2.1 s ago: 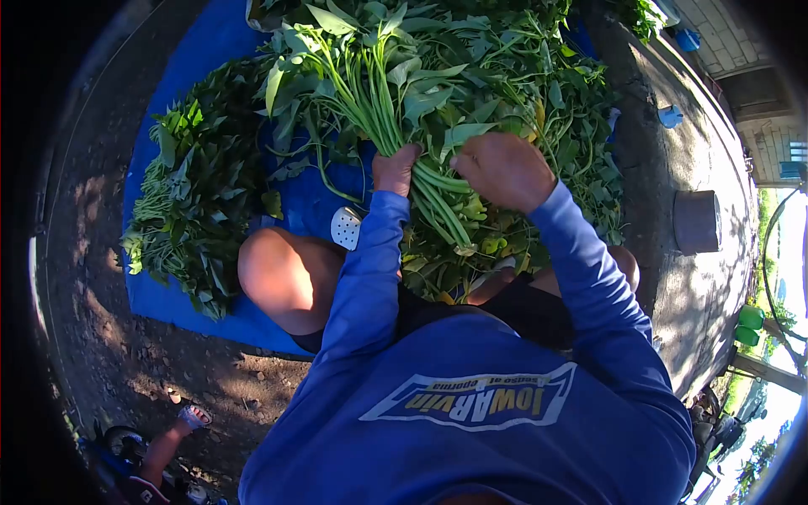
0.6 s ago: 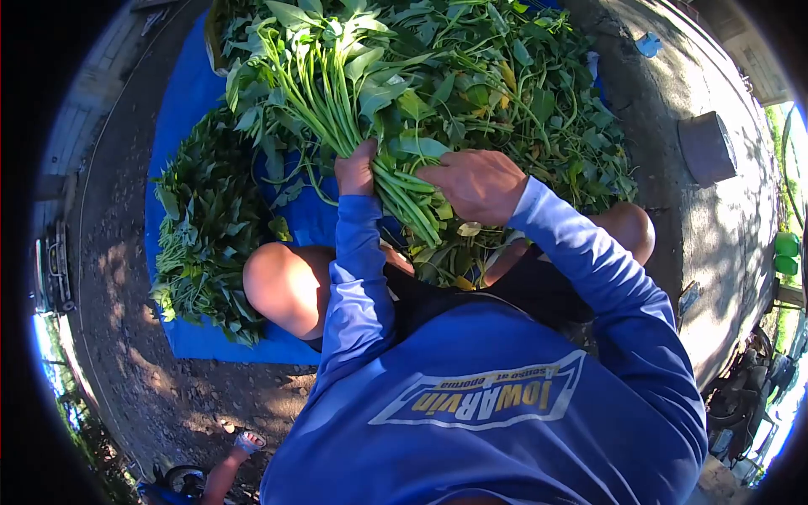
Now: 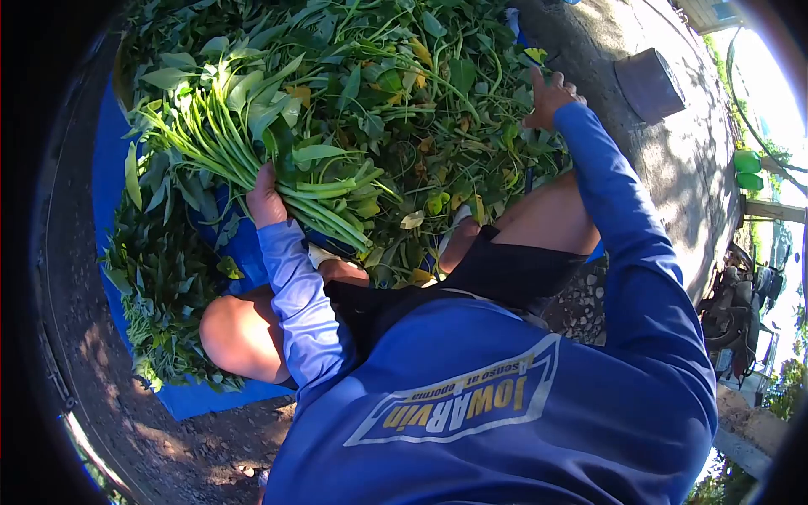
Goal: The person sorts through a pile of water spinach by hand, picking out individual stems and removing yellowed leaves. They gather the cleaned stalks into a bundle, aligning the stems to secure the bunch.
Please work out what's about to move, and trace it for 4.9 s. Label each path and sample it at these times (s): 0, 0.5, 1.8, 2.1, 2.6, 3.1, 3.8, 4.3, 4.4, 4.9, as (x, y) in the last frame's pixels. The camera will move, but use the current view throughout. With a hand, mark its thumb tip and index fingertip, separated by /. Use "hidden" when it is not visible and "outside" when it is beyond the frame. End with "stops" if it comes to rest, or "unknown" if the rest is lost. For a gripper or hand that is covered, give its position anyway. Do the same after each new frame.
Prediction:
bundle of aligned water spinach stalks: (242, 162) (284, 150) (298, 152) (295, 155) (298, 159) (257, 175) (123, 260) (126, 262) (126, 264) (141, 237)
single water spinach stem: hidden (454, 69) (468, 24) (445, 20) (304, 136) hidden hidden hidden hidden hidden
loose handful of water spinach: hidden hidden hidden hidden hidden hidden (264, 93) (264, 89) (262, 83) (293, 22)
left hand: (264, 164)/(275, 155) (309, 157)/(316, 158) (325, 160)/(326, 163) (321, 157)/(324, 162) (320, 160)/(332, 161) (289, 169)/(291, 167) (134, 233)/(138, 221) (137, 246)/(139, 231) (137, 246)/(139, 231) (153, 215)/(156, 200)
right hand: (519, 99)/(522, 81) (452, 94)/(449, 93) (495, 68)/(486, 64) (458, 79)/(458, 65) (347, 180)/(342, 164) (314, 201)/(304, 183) (261, 114)/(272, 67) (282, 113)/(284, 65) (285, 111)/(287, 62) (327, 41)/(327, 25)

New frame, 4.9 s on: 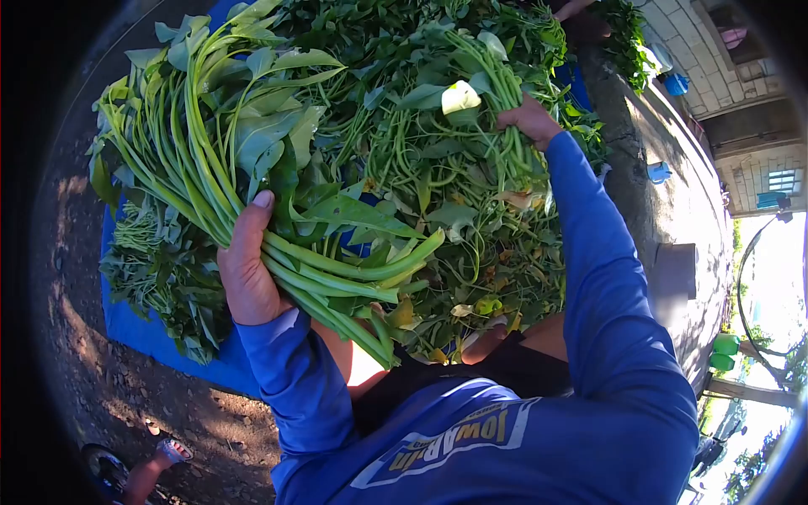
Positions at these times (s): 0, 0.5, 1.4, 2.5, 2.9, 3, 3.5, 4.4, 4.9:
bundle of aligned water spinach stalks: (227, 208) (264, 207) (269, 230) (417, 216) (449, 246) (449, 245) (412, 219) (438, 239) (442, 238)
loose handful of water spinach: (502, 95) (563, 168) (546, 263) stops
single water spinach stem: hidden hidden hidden (531, 276) (511, 256) (507, 247) (566, 251) (466, 241) hidden
left hand: (262, 197)/(269, 176) (300, 207)/(314, 187) (317, 244)/(319, 222) (451, 247)/(445, 231) (478, 272)/(473, 262) (478, 272)/(472, 262) (445, 252)/(435, 230) (461, 258)/(464, 254) (469, 267)/(460, 254)
right hand: (498, 123)/(500, 103) (553, 202)/(574, 159) (527, 236)/(530, 226) (541, 362)/(540, 338) (499, 312)/(504, 299) (496, 300)/(499, 279) (576, 303)/(570, 273) (489, 297)/(489, 273) (474, 289)/(483, 267)

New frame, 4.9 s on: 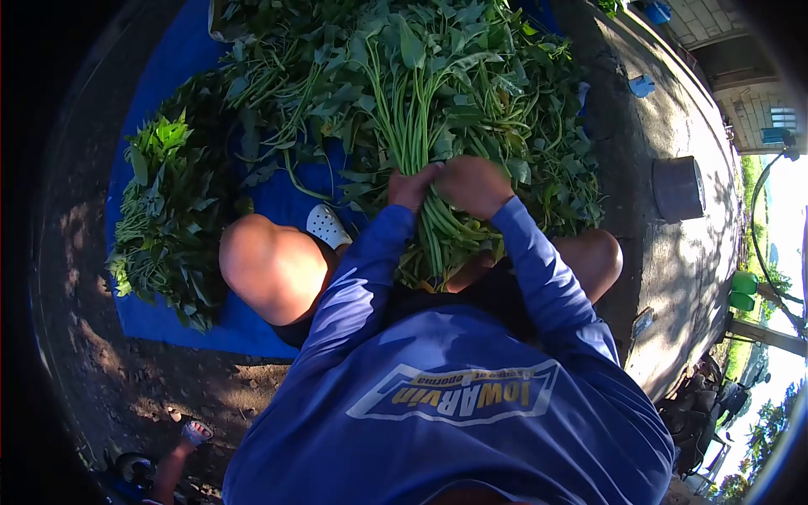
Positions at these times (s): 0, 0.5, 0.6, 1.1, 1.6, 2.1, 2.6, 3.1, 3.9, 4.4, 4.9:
bundle of aligned water spinach stalks: (412, 145) (408, 138) (412, 139) (376, 133) (389, 129) (398, 131) (390, 132) (390, 132) (394, 131) (394, 135) (384, 128)
left hand: (439, 165)/(431, 159) (437, 167)/(417, 154) (439, 168)/(421, 157) (406, 141)/(409, 139) (421, 140)/(417, 132) (426, 140)/(421, 131) (420, 139)/(420, 128) (415, 140)/(429, 131) (425, 137)/(417, 121) (422, 142)/(414, 129) (411, 130)/(407, 119)
right hand: (444, 178)/(450, 161) (445, 106)/(451, 103) (450, 107)/(456, 104) (433, 140)/(435, 133) (439, 191)/(442, 180) (446, 205)/(443, 193) (475, 201)/(458, 187) (459, 211)/(446, 200) (464, 212)/(477, 181) (473, 223)/(474, 214) (493, 214)/(495, 201)

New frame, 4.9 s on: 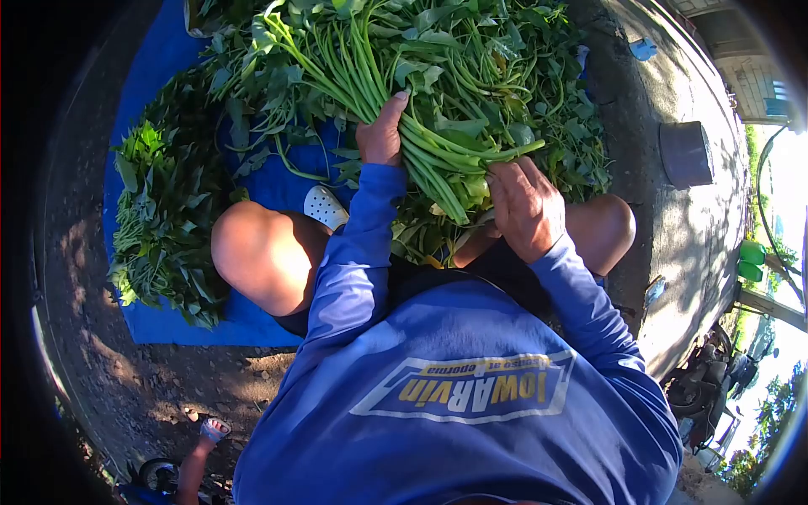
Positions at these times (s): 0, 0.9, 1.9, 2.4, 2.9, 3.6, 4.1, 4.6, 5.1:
bundle of aligned water spinach stalks: (371, 98) (355, 98) (299, 92) (377, 96) (379, 114) (373, 104) (304, 111) (327, 109) (343, 106)
single water spinach stem: hidden hidden (480, 8) outside (390, 92) hidden hidden hidden hidden
single water spinach stem: hidden hidden hidden hidden hidden hidden hidden (460, 42) (503, 4)
left hand: (401, 98)/(396, 87) (384, 115)/(376, 101) (335, 97)/(324, 89) (405, 105)/(403, 101) (407, 122)/(400, 122) (407, 149)/(401, 141) (346, 125)/(335, 117) (362, 126)/(355, 117) (382, 117)/(374, 113)
right hand: (497, 181)/(498, 168) (579, 82)/(589, 80) (518, 57)/(520, 54) (531, 43)/(537, 45) (420, 148)/(422, 144) (379, 42)/(374, 53) (441, 88)/(444, 83) (460, 58)/(457, 62) (520, 43)/(509, 46)

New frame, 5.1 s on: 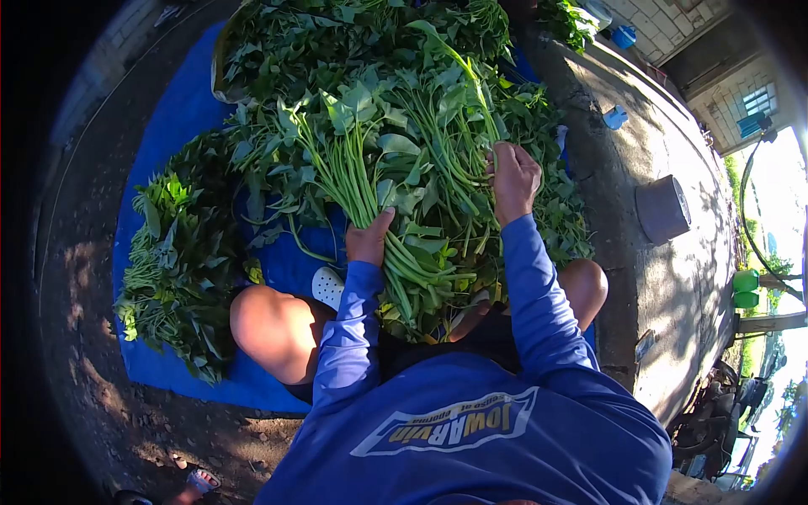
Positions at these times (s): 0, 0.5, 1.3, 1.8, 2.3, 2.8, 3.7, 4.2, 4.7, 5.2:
bundle of aligned water spinach stalks: (359, 199) (369, 204) (368, 206) (342, 200) (344, 197) (340, 192) (354, 197) (370, 216) (337, 197) (322, 197)
single water spinach stem: (486, 111) (422, 137) (375, 184) hidden hidden hidden hidden hidden hidden hidden
single water spinach stem: hidden hidden hidden hidden (441, 141) (447, 102) (424, 114) (379, 201) hidden hidden
left hand: (390, 212)/(383, 207) (398, 215)/(391, 212) (393, 213)/(391, 213) (370, 206)/(358, 198) (374, 209)/(361, 200) (371, 208)/(361, 201) (384, 208)/(377, 202) (392, 214)/(392, 211) (363, 199)/(371, 189) (325, 190)/(344, 182)
right hand: (500, 146)/(491, 148) (455, 179)/(450, 166) (406, 234)/(402, 220) (455, 225)/(454, 218) (444, 173)/(445, 173) (460, 129)/(460, 125) (452, 184)/(453, 167) (417, 246)/(414, 235) (476, 196)/(474, 186) (481, 218)/(476, 213)

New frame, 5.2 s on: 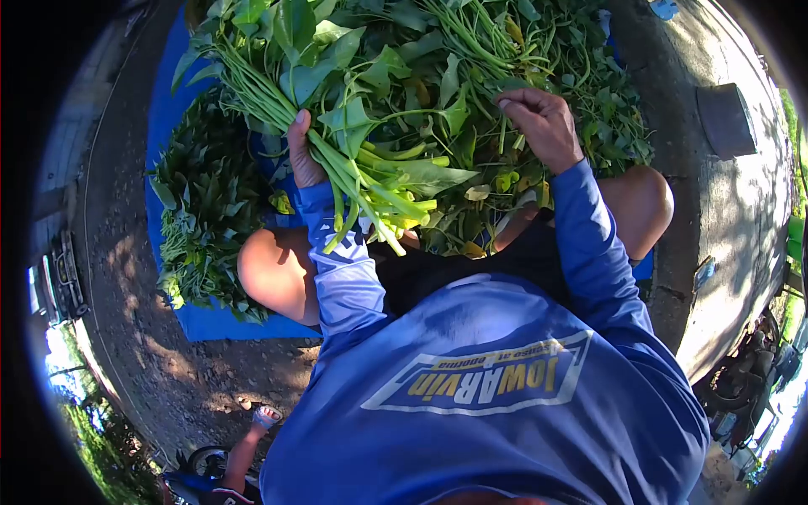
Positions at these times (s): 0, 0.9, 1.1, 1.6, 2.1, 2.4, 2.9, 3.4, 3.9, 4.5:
bundle of aligned water spinach stalks: (297, 120) (259, 136) (264, 131) (266, 127) (325, 102) (352, 90) (370, 104) (379, 114) (379, 108) (348, 109)
curved water spinach stem: (423, 114) (448, 124) (562, 103) (641, 74) hidden hidden hidden hidden hidden hidden
single water spinach stem: hidden hidden hidden hidden (465, 10) outside (395, 76) (410, 122) hidden hidden
left hand: (295, 112)/(323, 95) (262, 119)/(270, 112) (264, 116)/(275, 110) (274, 115)/(283, 97) (356, 107)/(354, 98) (380, 99)/(381, 93) (397, 107)/(403, 108) (405, 116)/(389, 113) (416, 125)/(397, 111) (374, 114)/(379, 109)
right hand: (504, 107)/(499, 101) (478, 152)/(478, 159) (596, 127)/(573, 122) (656, 95)/(660, 83) (477, 29)/(482, 24) outside (461, 123)/(464, 112) (444, 173)/(446, 164) (382, 71)/(395, 62) (414, 14)/(405, 14)

